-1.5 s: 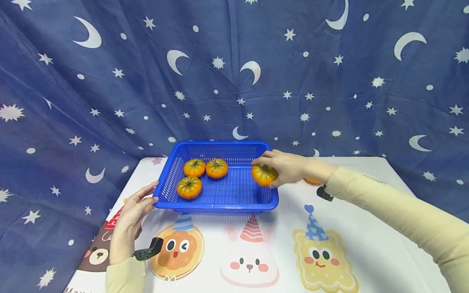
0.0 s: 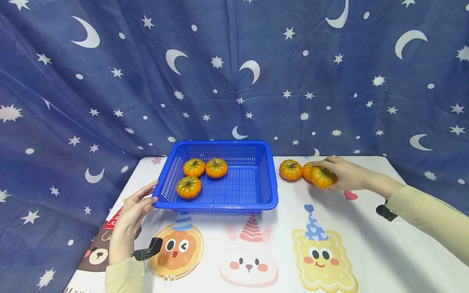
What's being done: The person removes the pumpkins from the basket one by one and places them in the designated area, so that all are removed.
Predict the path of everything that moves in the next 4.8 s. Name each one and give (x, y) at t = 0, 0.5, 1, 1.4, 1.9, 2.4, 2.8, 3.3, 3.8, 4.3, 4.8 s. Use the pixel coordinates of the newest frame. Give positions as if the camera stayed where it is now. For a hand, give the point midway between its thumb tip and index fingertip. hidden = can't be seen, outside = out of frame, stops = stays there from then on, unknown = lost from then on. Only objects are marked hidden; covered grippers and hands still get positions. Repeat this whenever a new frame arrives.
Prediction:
small orange pumpkin: (323, 177) (334, 178) (337, 177) stops
right hand: (319, 178) (328, 179) (332, 178) (336, 175) (334, 171) (332, 172) (333, 171) (337, 168) (326, 160) (304, 153) (276, 149)

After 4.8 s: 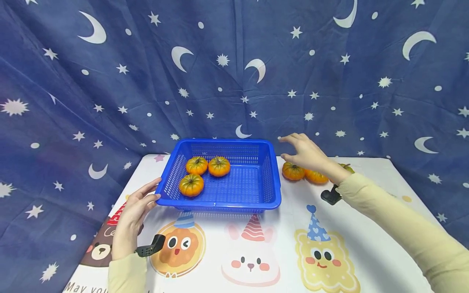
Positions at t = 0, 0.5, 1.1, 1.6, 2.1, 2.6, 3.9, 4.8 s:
right hand: (280, 149) (252, 147) (233, 148) (224, 151) (218, 156) (215, 161) (215, 169) (218, 164)

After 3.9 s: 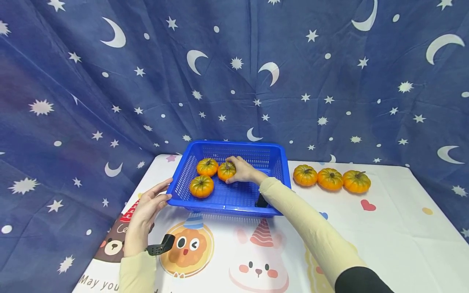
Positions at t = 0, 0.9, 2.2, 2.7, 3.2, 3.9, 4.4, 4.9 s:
small orange pumpkin: (227, 171) (231, 167) (266, 160) (283, 164) (298, 170) (309, 179) (311, 187) (311, 192)
right hand: (225, 171) (229, 166) (263, 161) (280, 164) (293, 170) (306, 178) (308, 186) (309, 190)

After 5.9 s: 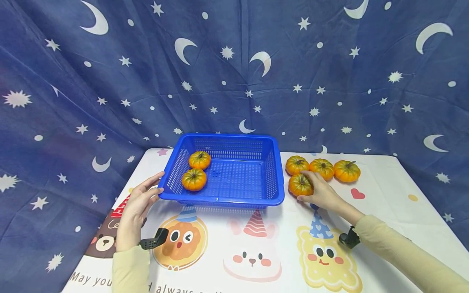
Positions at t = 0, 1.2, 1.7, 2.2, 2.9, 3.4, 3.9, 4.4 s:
right hand: (299, 184) (303, 184) (307, 174) (304, 164) (286, 151) (263, 145) (242, 142) (225, 144)

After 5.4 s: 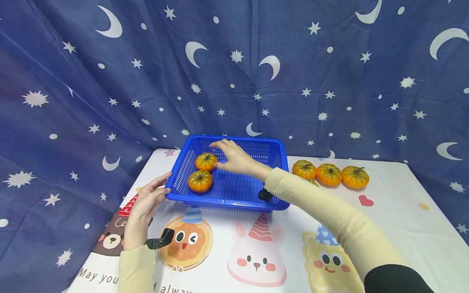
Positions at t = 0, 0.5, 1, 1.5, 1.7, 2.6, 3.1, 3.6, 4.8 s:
small orange pumpkin: (200, 181) (200, 181) (200, 181) (200, 181) (200, 182) (199, 185) (199, 186) (201, 186) (214, 179)
right hand: (212, 156) (202, 165) (198, 173) (198, 178) (197, 179) (197, 184) (197, 186) (200, 186) (213, 179)

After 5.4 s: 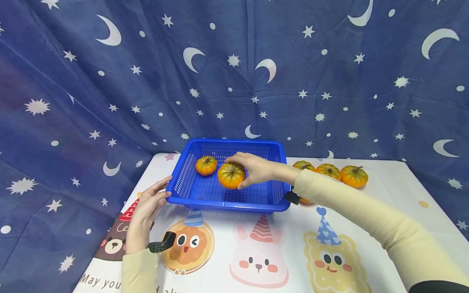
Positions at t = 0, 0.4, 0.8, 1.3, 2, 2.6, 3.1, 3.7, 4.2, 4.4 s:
small orange pumpkin: (232, 175) (243, 174) (254, 172) (271, 171) (297, 172) (316, 177) (330, 182) (335, 188) (336, 192) (336, 193)
right hand: (230, 176) (241, 176) (253, 174) (270, 172) (296, 172) (316, 177) (329, 182) (335, 187) (335, 192) (336, 193)

